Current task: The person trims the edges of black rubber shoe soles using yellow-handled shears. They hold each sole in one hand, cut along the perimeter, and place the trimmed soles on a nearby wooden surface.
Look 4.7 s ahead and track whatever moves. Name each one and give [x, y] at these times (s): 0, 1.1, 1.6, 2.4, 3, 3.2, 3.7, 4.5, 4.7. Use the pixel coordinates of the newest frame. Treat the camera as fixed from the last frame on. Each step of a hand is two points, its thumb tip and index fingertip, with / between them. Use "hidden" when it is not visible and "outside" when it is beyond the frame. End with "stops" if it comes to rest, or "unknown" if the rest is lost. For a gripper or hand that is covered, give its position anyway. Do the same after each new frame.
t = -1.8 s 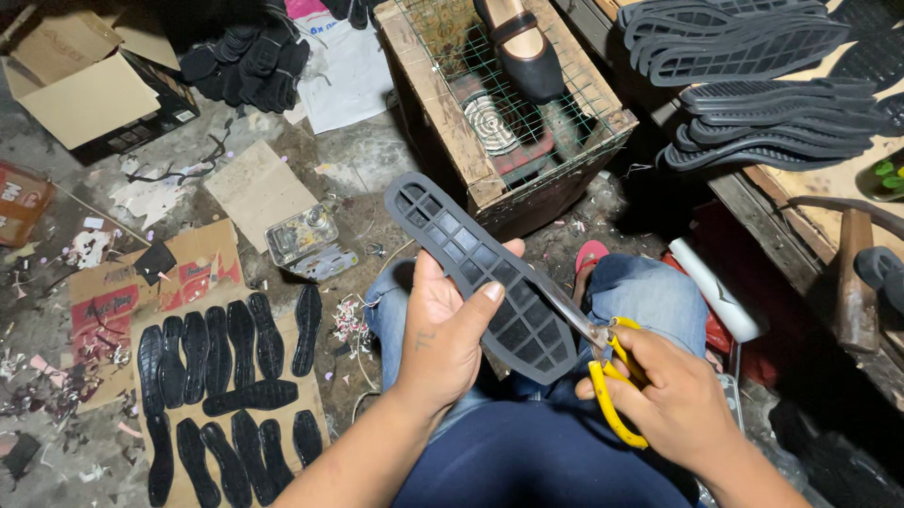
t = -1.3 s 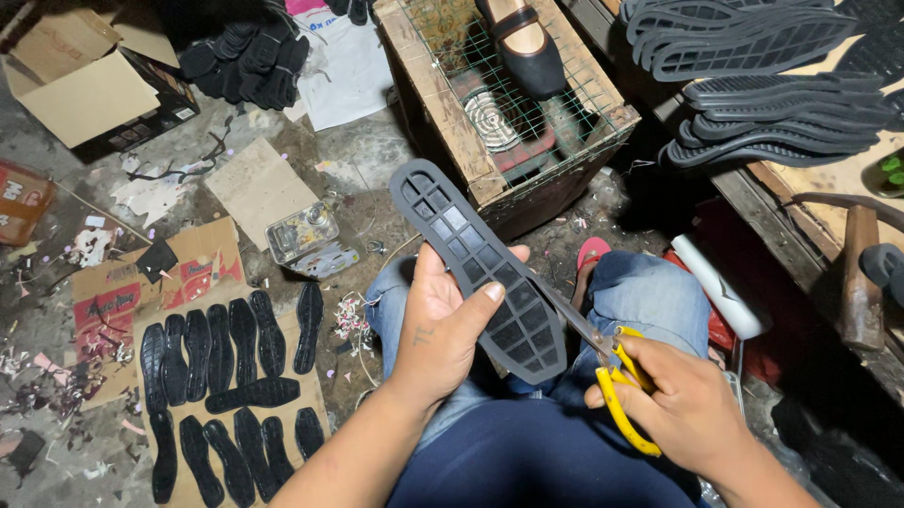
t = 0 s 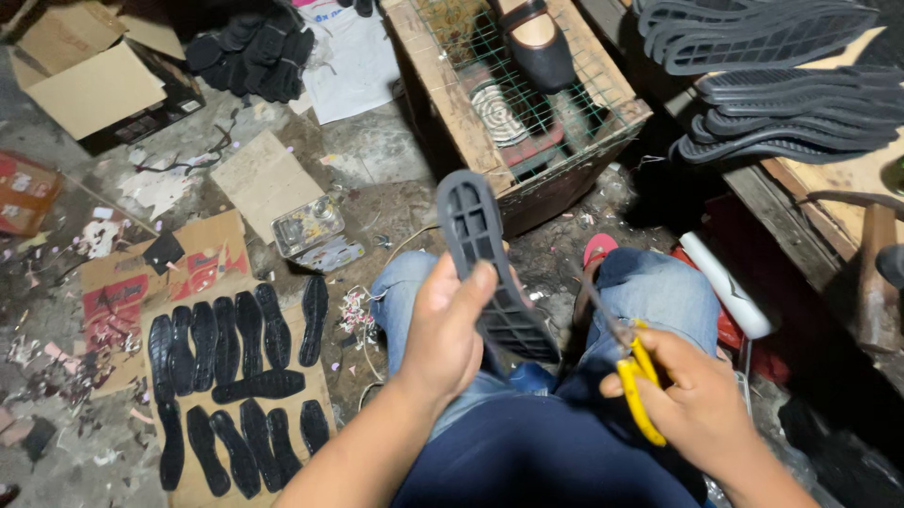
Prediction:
black rubber shoe sole: [492, 271] [506, 284] [512, 291] [520, 290] [519, 292] [513, 284] [530, 307] stops
yellow-handled shears: [626, 350] [606, 342] [608, 344] [605, 337] [624, 336] [605, 337] stops
left hand: [489, 275]/[500, 250] [505, 280]/[509, 249] [515, 296]/[515, 260] [526, 306]/[530, 270] [522, 301]/[525, 263] [508, 292]/[506, 254] [505, 289]/[521, 271] [508, 296]/[524, 276] [513, 299]/[527, 279]
right hand: [628, 375]/[626, 338] [603, 367]/[611, 325] [610, 369]/[610, 330] [606, 366]/[612, 320] [611, 366]/[626, 318] [593, 375]/[616, 316] [596, 371]/[612, 327] [608, 369]/[614, 333] [606, 369]/[615, 318]

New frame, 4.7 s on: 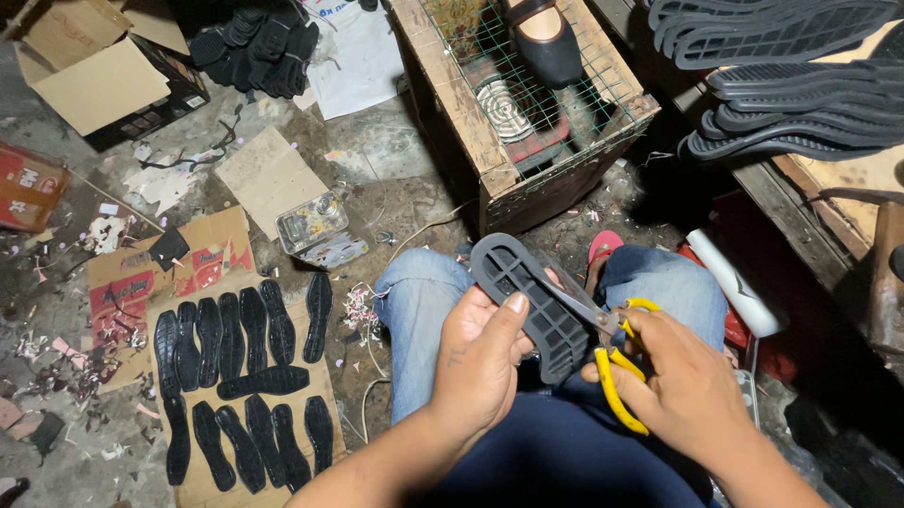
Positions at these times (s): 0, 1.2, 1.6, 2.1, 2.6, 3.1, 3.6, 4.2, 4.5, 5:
black rubber shoe sole: [534, 303] [545, 315] [508, 344] [508, 264] [529, 307] [554, 173] [531, 260] [476, 242] stops
yellow-handled shears: [609, 334] [623, 341] [646, 334] [630, 332] [633, 311] [657, 318] [650, 348] [624, 325] stops
left hand: [519, 297]/[533, 277] [533, 305]/[547, 290] [454, 237]/[489, 242] [483, 236]/[489, 216] [526, 268]/[529, 231] [519, 299]/[512, 237] [543, 298]/[543, 258] [500, 268]/[492, 227] [499, 268]/[492, 230] [497, 269]/[491, 235]
right hand: [612, 368]/[622, 317] [627, 361]/[629, 325] [626, 366]/[643, 319] [629, 365]/[626, 323] [632, 344]/[658, 297] [631, 352]/[626, 299] [606, 378]/[617, 316] [615, 364]/[645, 312] [621, 361]/[644, 309] [623, 366]/[640, 324]

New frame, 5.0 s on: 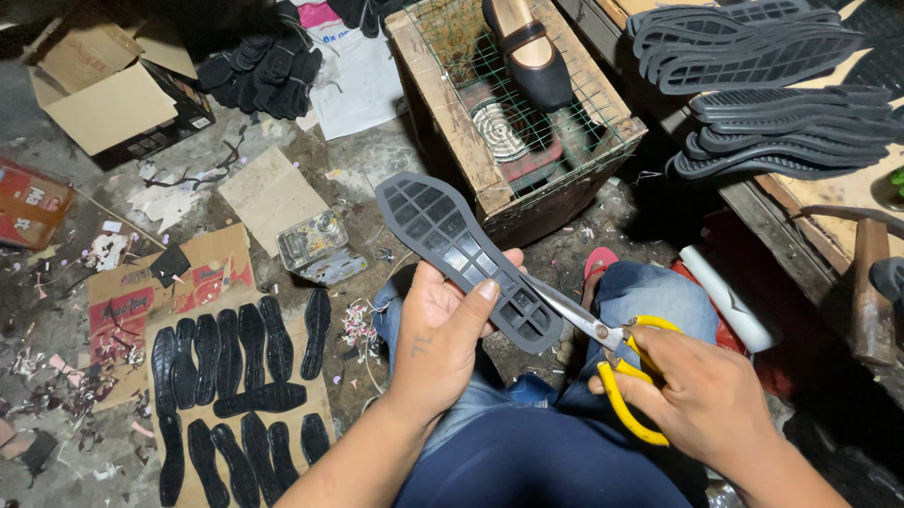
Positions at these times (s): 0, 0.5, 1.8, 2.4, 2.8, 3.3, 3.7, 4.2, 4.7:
black rubber shoe sole: [469, 260] [476, 269] [482, 269] [453, 257] [450, 263] [450, 259] [428, 216] [396, 173] [398, 191]
yellow-handled shears: [612, 343] [608, 340] [606, 340] [617, 342] [611, 346] [619, 347] [648, 325] stops
left hand: [490, 283]/[484, 251] [500, 294]/[493, 255] [514, 306]/[505, 259] [484, 287]/[467, 246] [480, 288]/[463, 248] [466, 282]/[460, 251] [389, 195]/[442, 207] [350, 170]/[401, 175] [359, 174]/[401, 180]
right hand: [615, 379]/[631, 338] [608, 380]/[629, 326] [606, 375]/[626, 327] [620, 375]/[636, 325] [614, 380]/[630, 330] [626, 372]/[627, 339] [639, 334]/[668, 311] [631, 330]/[665, 306] [631, 331]/[665, 312]

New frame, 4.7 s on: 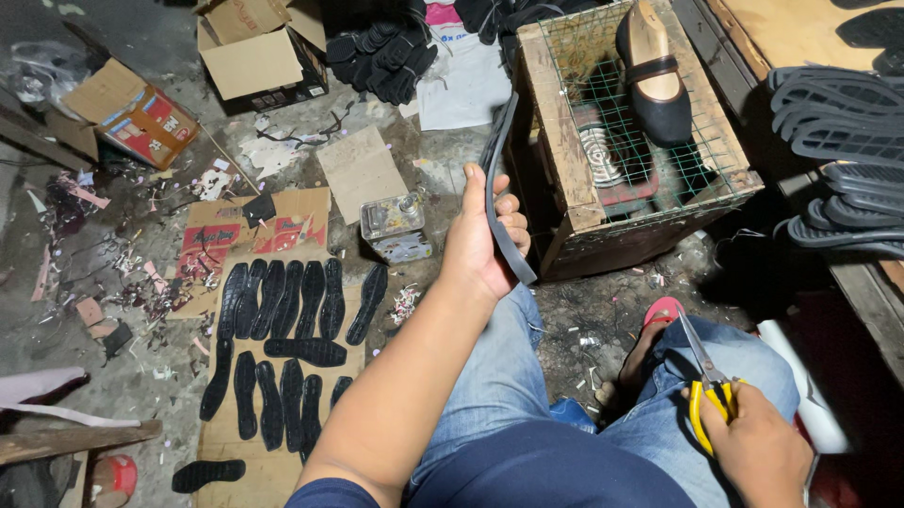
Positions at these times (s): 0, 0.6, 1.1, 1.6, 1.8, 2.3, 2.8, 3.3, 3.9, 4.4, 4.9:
black rubber shoe sole: [497, 190] [497, 218] [538, 232] [570, 268] [592, 296] [590, 307] [596, 312] [595, 325] [525, 315] [546, 309] [578, 309]
yellow-handled shears: [709, 382] [708, 381] [705, 382] [703, 395] [669, 385] [669, 382] [677, 384] [674, 387] [674, 396] [672, 400] [668, 378]
left hand: [467, 166]/[502, 181] [476, 189]/[550, 197] [537, 230]/[549, 212] [573, 277]/[597, 248] [591, 296]/[615, 269] [594, 311]/[619, 288] [596, 317]/[618, 299] [596, 329]/[616, 317] [502, 213]/[541, 238] [508, 223]/[535, 242] [558, 283]/[579, 263]
right hand: [691, 389]/[732, 381] [690, 385]/[733, 376] [690, 390]/[730, 381] [704, 411]/[711, 376] [672, 411]/[685, 375] [667, 408]/[681, 368] [672, 411]/[680, 371] [675, 415]/[681, 376] [667, 423]/[666, 394] [653, 423]/[666, 388] [663, 407]/[688, 373]

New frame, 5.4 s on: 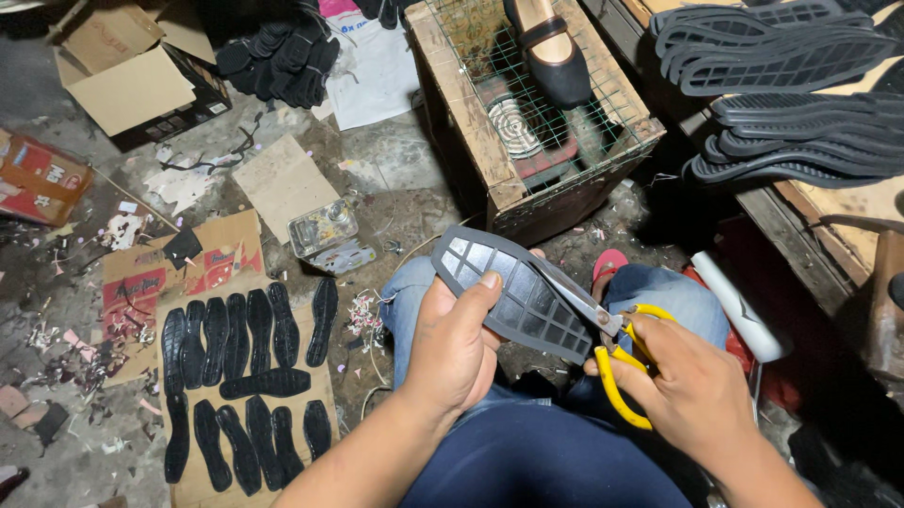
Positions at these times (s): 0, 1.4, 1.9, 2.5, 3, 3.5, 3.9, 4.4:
black rubber shoe sole: [513, 294] [523, 309] [529, 317] [542, 330] [540, 329] [475, 364] [488, 276] [508, 311]
yellow-handled shears: [609, 332] [619, 342] [616, 340] [617, 334] [628, 343] [651, 345] [631, 331] [630, 324]
left hand: [493, 275]/[512, 253] [512, 298]/[527, 272] [523, 306]/[543, 283] [537, 318]/[557, 295] [529, 307]/[543, 286] [438, 251]/[474, 264] [478, 252]/[490, 232] [516, 284]/[527, 259]
right hand: [610, 365]/[618, 328] [622, 376]/[631, 328] [619, 372]/[629, 331] [618, 367]/[635, 323] [633, 369]/[640, 334] [651, 372]/[653, 329] [637, 364]/[645, 317] [618, 353]/[652, 321]

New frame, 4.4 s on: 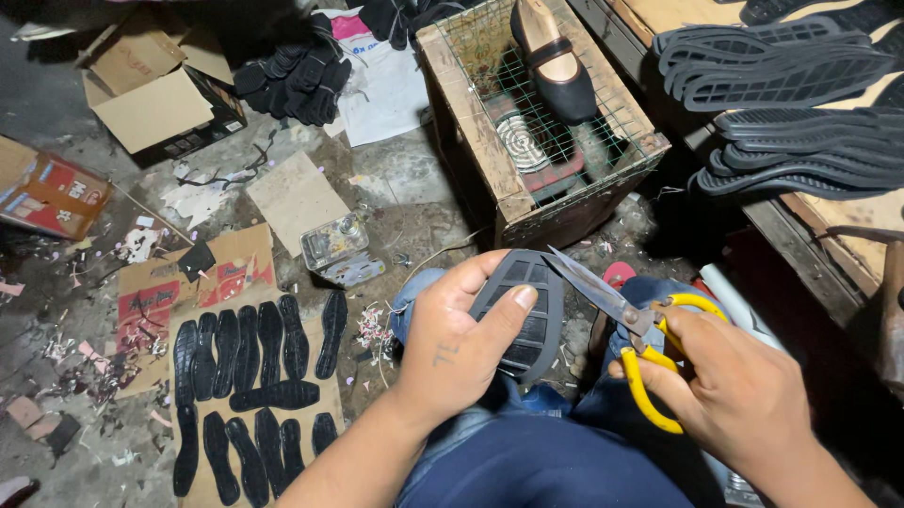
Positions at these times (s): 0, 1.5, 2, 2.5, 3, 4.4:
black rubber shoe sole: [520, 319] [543, 357] [521, 369] [512, 368] [519, 363] [555, 355]
yellow-handled shears: [640, 333] [646, 341] [644, 354] [642, 360] [656, 347] [643, 356]
left hand: [527, 292]/[537, 268] [554, 338]/[556, 303] [540, 349]/[548, 324] [531, 350]/[542, 329] [533, 338]/[540, 316] [550, 362]/[568, 348]
right hand: [628, 363]/[661, 330] [632, 390]/[662, 321] [661, 399]/[677, 335] [663, 406]/[675, 346] [667, 394]/[685, 333] [609, 403]/[617, 338]

